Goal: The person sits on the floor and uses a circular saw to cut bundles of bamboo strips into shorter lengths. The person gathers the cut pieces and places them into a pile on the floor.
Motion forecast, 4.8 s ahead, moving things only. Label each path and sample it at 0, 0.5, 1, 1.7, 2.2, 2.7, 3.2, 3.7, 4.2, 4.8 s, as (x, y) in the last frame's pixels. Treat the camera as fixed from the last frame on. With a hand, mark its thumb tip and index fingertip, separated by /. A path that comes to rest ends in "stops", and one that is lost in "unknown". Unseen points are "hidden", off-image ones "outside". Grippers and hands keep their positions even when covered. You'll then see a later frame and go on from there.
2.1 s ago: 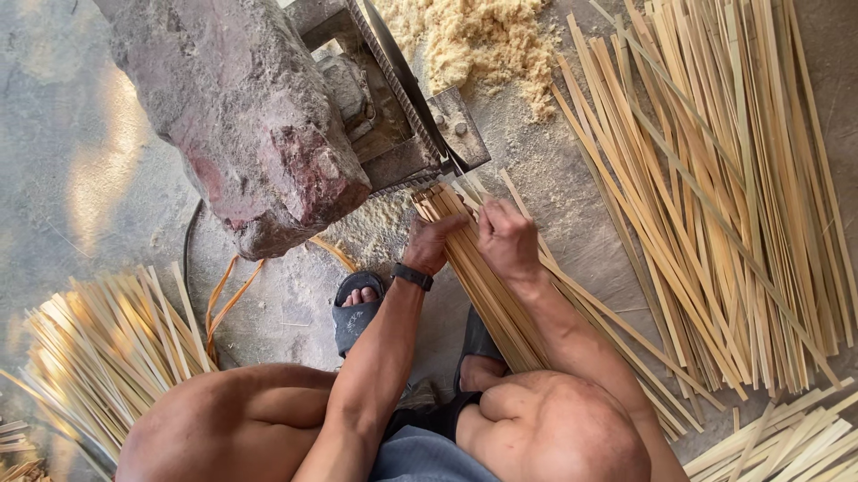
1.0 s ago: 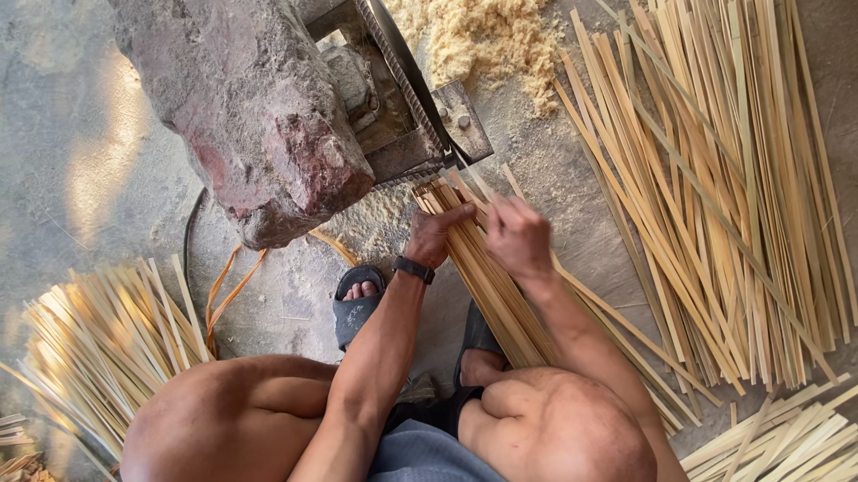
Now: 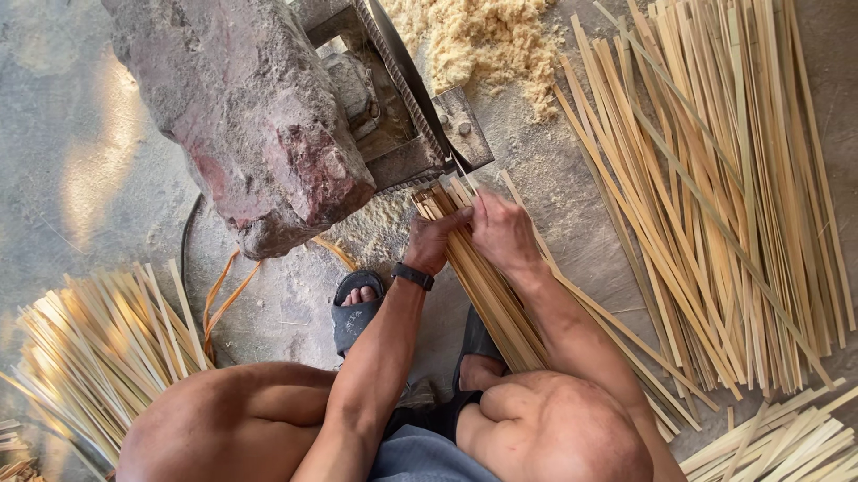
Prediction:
right hand: (479, 199)/(478, 199) (486, 211)/(487, 198) (507, 251)/(515, 235) (501, 239)/(509, 223) (500, 259)/(499, 250) (482, 208)/(483, 197) (497, 253)/(506, 233) (472, 194)/(472, 182) (492, 244)/(493, 234) (500, 226)/(502, 215)

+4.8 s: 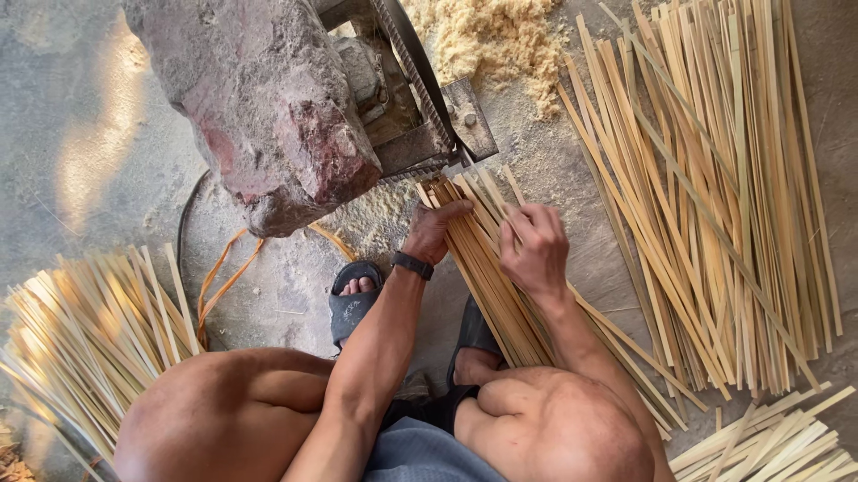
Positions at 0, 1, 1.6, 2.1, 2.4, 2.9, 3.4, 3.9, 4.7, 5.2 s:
right hand: (501, 219)/(503, 208) (496, 241)/(498, 221) (492, 204)/(493, 191) (488, 201)/(487, 191) (489, 203)/(489, 193) (501, 245)/(499, 234) (483, 194)/(484, 185) (503, 233)/(511, 219) (495, 238)/(500, 223) (474, 185)/(476, 171)

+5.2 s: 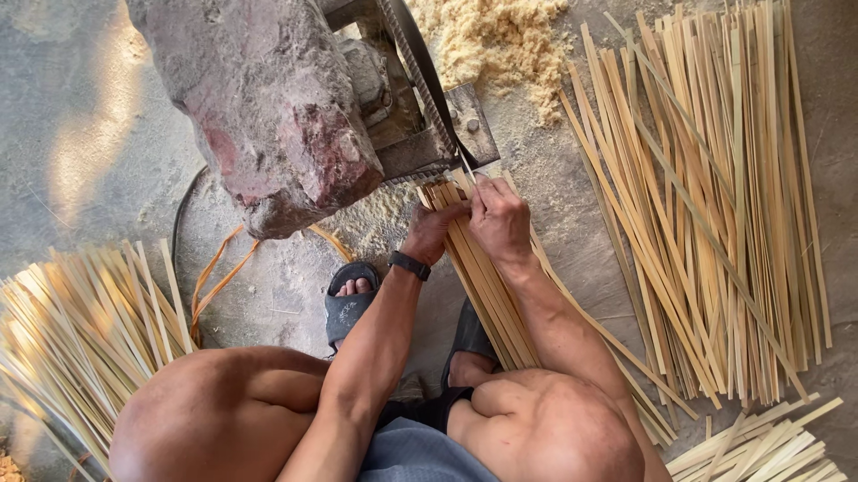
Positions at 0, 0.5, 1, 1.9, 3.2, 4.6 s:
right hand: (475, 190)/(477, 177) (489, 209)/(490, 198) (505, 249)/(512, 232) (483, 202)/(484, 188) (496, 214)/(496, 202) (496, 251)/(501, 235)

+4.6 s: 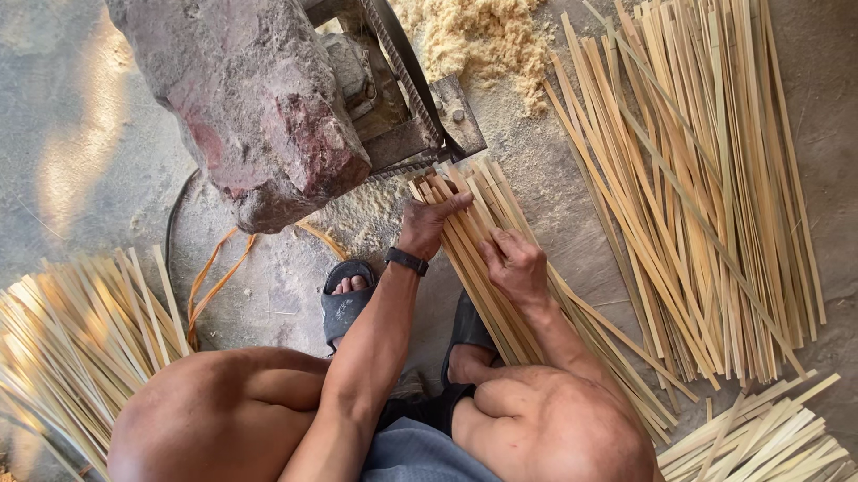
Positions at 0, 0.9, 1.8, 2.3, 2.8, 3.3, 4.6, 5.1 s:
single bamboo strip: hidden hidden (530, 285) (576, 245) stops
right hand: (486, 238)/(490, 223) (498, 230)/(503, 214) (492, 225)/(491, 210) (463, 183)/(464, 171) (482, 203)/(483, 192) (483, 229)/(494, 208) (475, 189)/(472, 184) (476, 243)/(494, 223)

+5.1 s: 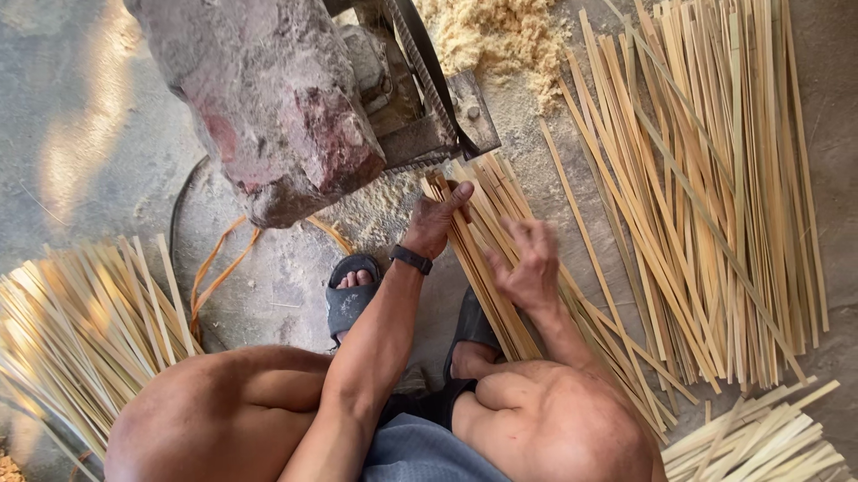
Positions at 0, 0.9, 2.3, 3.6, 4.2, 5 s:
left hand: (469, 189)/(467, 197) (462, 192)/(465, 188) (472, 198)/(470, 190) (478, 186)/(481, 182) (471, 208)/(475, 180) (466, 207)/(468, 189)
right hand: (490, 242)/(509, 222) (476, 177)/(479, 173) (491, 196)/(490, 189) (505, 227)/(507, 216) (504, 230)/(510, 215) (488, 192)/(489, 184)

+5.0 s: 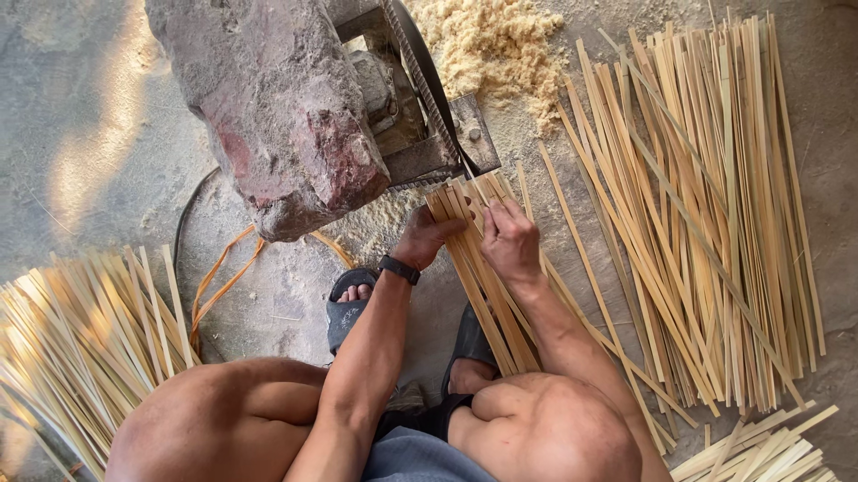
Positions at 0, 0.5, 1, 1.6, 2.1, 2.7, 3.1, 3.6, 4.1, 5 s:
bundle of bamboo strips: (484, 284) (483, 288) (493, 302) (540, 370) (488, 335) (501, 287) (495, 292) stops
left hand: (463, 224)/(466, 207) (468, 223)/(465, 207) (483, 231)/(483, 215) (546, 290)/(541, 260) (469, 237)/(467, 229) (463, 196)/(465, 200) (456, 198)/(458, 195) (469, 200)/(470, 196) (466, 199)/(467, 196) (471, 209)/(469, 200)
right hand: (485, 210)/(487, 202) (526, 261)/(541, 242) (560, 298)/(580, 289) (606, 392)/(613, 365) (489, 288)/(492, 277) (501, 243)/(502, 228) (473, 199)/(472, 197) (500, 235)/(498, 228) (480, 207)/(479, 201) (506, 238)/(508, 224)

